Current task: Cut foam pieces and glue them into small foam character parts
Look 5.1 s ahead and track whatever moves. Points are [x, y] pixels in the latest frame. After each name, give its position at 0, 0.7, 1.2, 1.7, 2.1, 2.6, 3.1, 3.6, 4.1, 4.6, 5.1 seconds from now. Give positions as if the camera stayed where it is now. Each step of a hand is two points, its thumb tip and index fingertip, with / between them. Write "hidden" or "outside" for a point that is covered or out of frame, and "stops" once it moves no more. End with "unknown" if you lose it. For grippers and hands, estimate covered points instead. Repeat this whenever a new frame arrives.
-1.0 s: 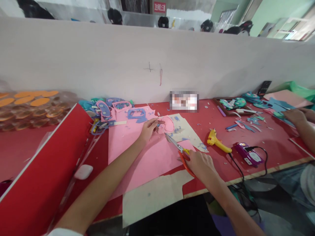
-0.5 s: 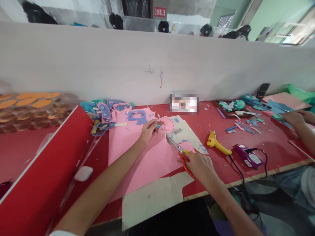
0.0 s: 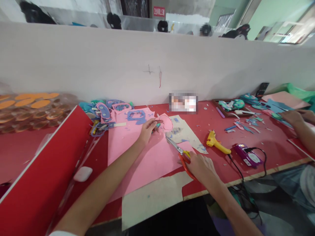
orange-handled scissors: [180, 152] [190, 151] [185, 148] [182, 146] [184, 146] [181, 125] [175, 120] [169, 129] [168, 131] stops
small pink foam piece with drawn outline: [166, 123] [167, 124] [167, 124] [167, 124] [162, 128] [161, 133] [168, 136] [155, 113] stops
left hand: [158, 122]/[159, 122] [159, 122]/[160, 121] [159, 122]/[161, 122] [160, 122]/[161, 122] [159, 122]/[160, 121] [161, 123]/[158, 128] [166, 132]/[165, 134] [154, 111]/[151, 106] [151, 109]/[148, 111] stops
right hand: [180, 159]/[189, 160] [192, 160]/[199, 156] [185, 157]/[193, 153] [180, 154]/[191, 153] [182, 152]/[193, 155] [174, 128]/[182, 134] [171, 126]/[173, 132] [165, 134]/[167, 139] [166, 134]/[167, 142] [163, 138]/[166, 142] [163, 137]/[166, 143]

